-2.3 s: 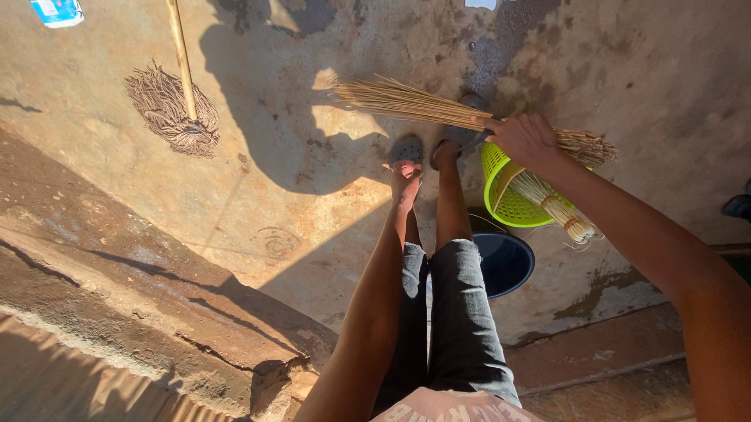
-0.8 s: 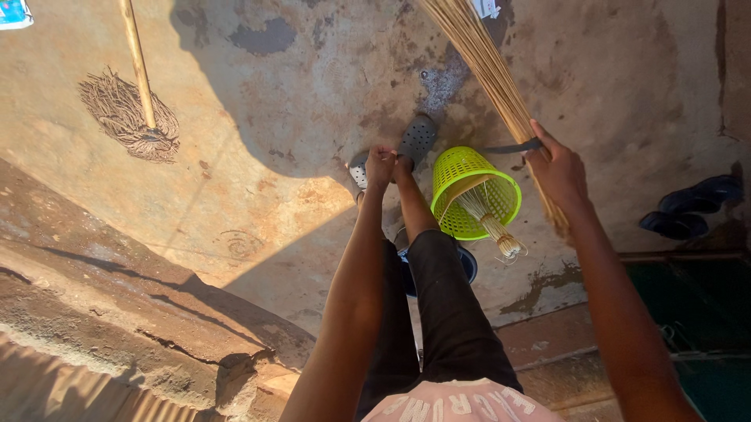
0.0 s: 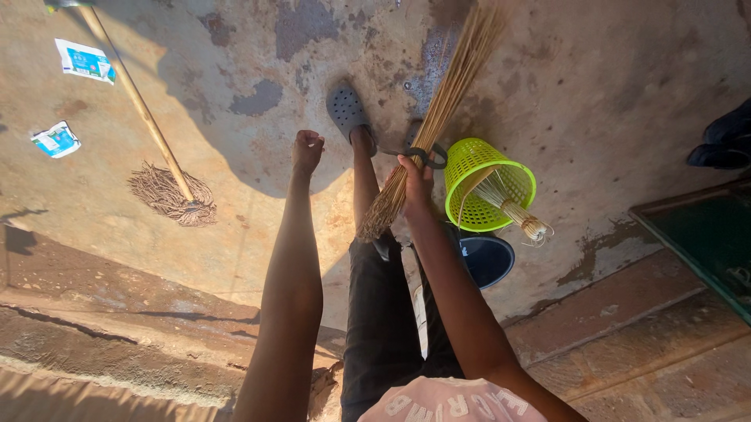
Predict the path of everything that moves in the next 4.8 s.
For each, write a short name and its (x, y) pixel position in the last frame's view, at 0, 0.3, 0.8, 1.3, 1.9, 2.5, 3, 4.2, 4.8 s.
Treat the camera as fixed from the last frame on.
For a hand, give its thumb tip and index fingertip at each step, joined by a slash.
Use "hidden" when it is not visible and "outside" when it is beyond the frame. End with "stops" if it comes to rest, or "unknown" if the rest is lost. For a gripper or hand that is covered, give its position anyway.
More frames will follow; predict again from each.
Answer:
straw hand broom with black tie: (432, 127) (350, 94) (345, 110) (360, 98) (340, 113) (390, 69) (438, 6) (479, 39) (408, 8)
left hand: (323, 135)/(316, 132) (312, 119)/(303, 118) (305, 116)/(300, 114) (312, 98)/(314, 104) (288, 115)/(284, 128) (298, 102)/(292, 115) (306, 91)/(302, 104) (317, 88)/(311, 98) (327, 81)/(318, 91)
right hand: (401, 158)/(409, 156) (331, 96)/(335, 103) (333, 97)/(329, 102) (333, 121)/(345, 114) (379, 157)/(375, 126) (414, 87)/(401, 65) (465, 20)/outside (458, 35)/(463, 41) (383, 6)/(388, 14)

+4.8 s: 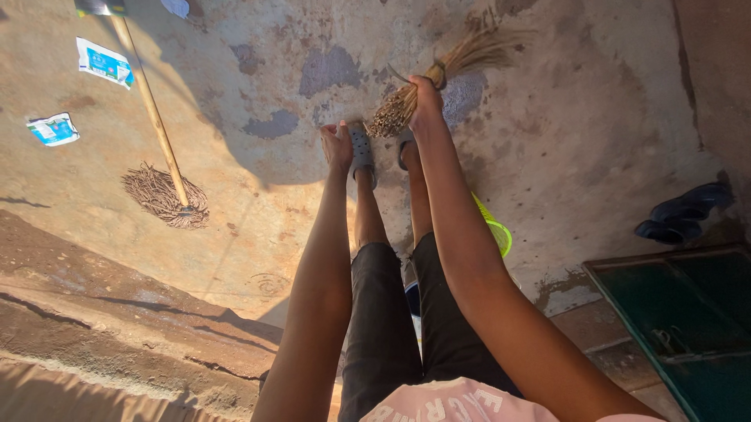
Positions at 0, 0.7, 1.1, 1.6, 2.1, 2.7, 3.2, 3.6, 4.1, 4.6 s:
straw hand broom with black tie: (434, 80) (542, 99) (485, 91) (422, 60) (435, 29) (374, 59) (255, 92) (281, 110) (293, 103) (300, 80)
left hand: (343, 123)/(332, 127) (351, 130)/(341, 135) (353, 129)/(346, 136) (353, 127)/(346, 135) (349, 132)/(342, 141) (323, 136)/(321, 143) (268, 156)/(269, 163) (266, 158)/(268, 164) (296, 148)/(298, 153) (311, 119)/(314, 123)
right hand: (411, 74)/(414, 79) (566, 117)/(559, 98) (520, 140)/(517, 106) (467, 119)/(460, 77) (448, 80)/(456, 36) (385, 103)/(394, 61) (248, 105)/(259, 77) (322, 138)/(311, 113) (345, 140)/(332, 109) (344, 127)/(343, 92)

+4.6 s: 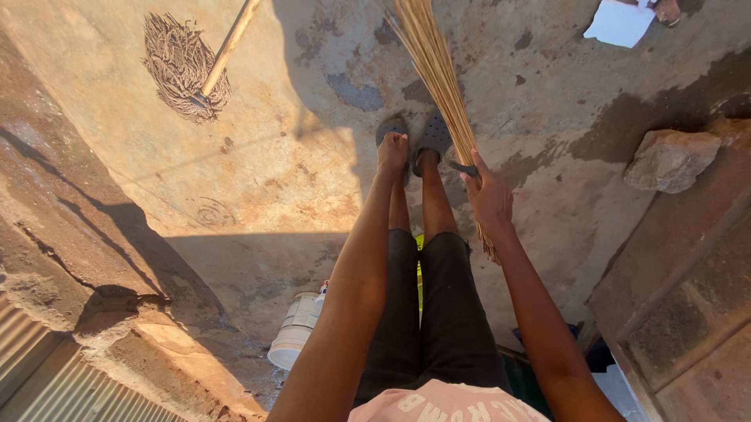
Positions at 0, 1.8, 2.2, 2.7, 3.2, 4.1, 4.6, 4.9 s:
straw hand broom with black tie: (452, 117) (365, 17) (368, 17) (379, 10) (416, 22) (448, 240) (408, 336) (390, 307)
string mop with wooden handle: (229, 47) (229, 47) (219, 25) outside outside (434, 233) (442, 331) (403, 343)
left hand: (405, 133)/(399, 135) outside outside outside outside (448, 221)/(461, 197) (476, 385)/(481, 354) (401, 380)/(421, 360)
right hand: (462, 177)/(476, 151) (336, 64)/(367, 57) (343, 54)/(375, 47) (359, 48)/(389, 37) (397, 64)/(429, 45) (425, 253)/(456, 250) (420, 331)/(440, 330) (374, 308)/(380, 308)

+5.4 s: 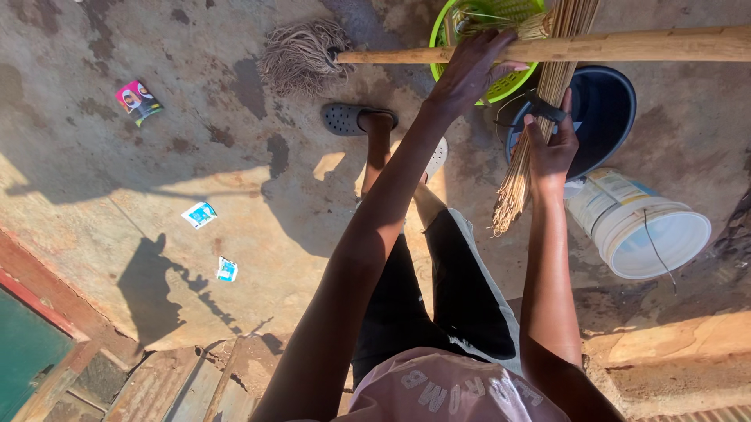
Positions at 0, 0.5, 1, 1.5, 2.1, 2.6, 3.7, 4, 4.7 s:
straw hand broom with black tie: (549, 94) (595, 140) (621, 142) (646, 174) (667, 200) (620, 169) (338, 89) (296, 48) (359, 159)
string mop with wooden handle: (493, 52) (528, 67) (527, 138) (544, 93) (539, 92) (447, 26) stops
left hand: (523, 69)/(514, 30) (525, 71)/(544, 55) (521, 140)/(526, 125) (538, 86)/(541, 81) (532, 97)/(545, 74) (428, 135)/(423, 125) (350, 155)/(339, 157) (353, 129)/(348, 134) (380, 171)/(379, 179)
right hand: (528, 121)/(560, 94) (567, 157)/(602, 147) (575, 171)/(602, 165) (591, 203)/(590, 212) (611, 217)/(643, 230) (550, 177)/(562, 177) (371, 87)/(355, 78) (351, 62)/(327, 37) (385, 139)/(362, 142)

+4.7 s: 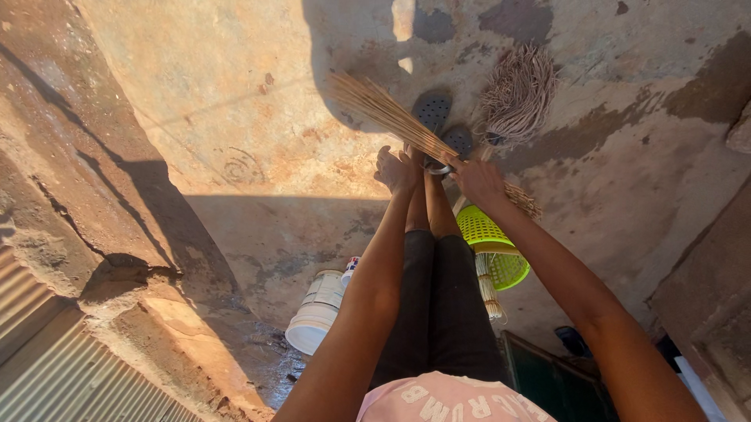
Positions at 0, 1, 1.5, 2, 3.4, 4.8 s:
straw hand broom with black tie: (428, 143) (273, 149) (262, 134) (238, 125) (222, 31) outside
left hand: (404, 154)/(389, 148) (255, 188)/(248, 189) (254, 187)/(250, 189) (244, 187)/(243, 191) (231, 171)/(234, 176) (228, 65)/(222, 67)
right hand: (453, 177)/(448, 150) (293, 185)/(291, 163) (271, 166)/(272, 140) (241, 145)/(239, 121) (189, 20)/outside (292, 8)/outside

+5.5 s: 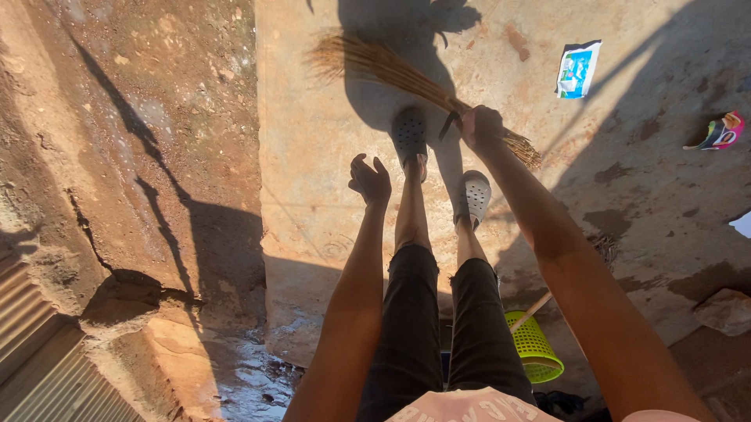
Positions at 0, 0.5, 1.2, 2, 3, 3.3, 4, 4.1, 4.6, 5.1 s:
straw hand broom with black tie: (434, 94) (410, 85) (575, 16) (734, 33) outside outside outside outside (694, 45) (608, 35)
left hand: (378, 162)/(365, 158) (378, 139)/(364, 135) (406, 122)/(392, 115) (437, 60)/(421, 54) outside outside outside outside outside outside
right hand: (457, 121)/(456, 97) (436, 93)/(425, 76) (569, 45)/(580, 25) (673, 75)/(693, 67) outside outside outside outside (676, 46)/(686, 42) (597, 83)/(609, 69)

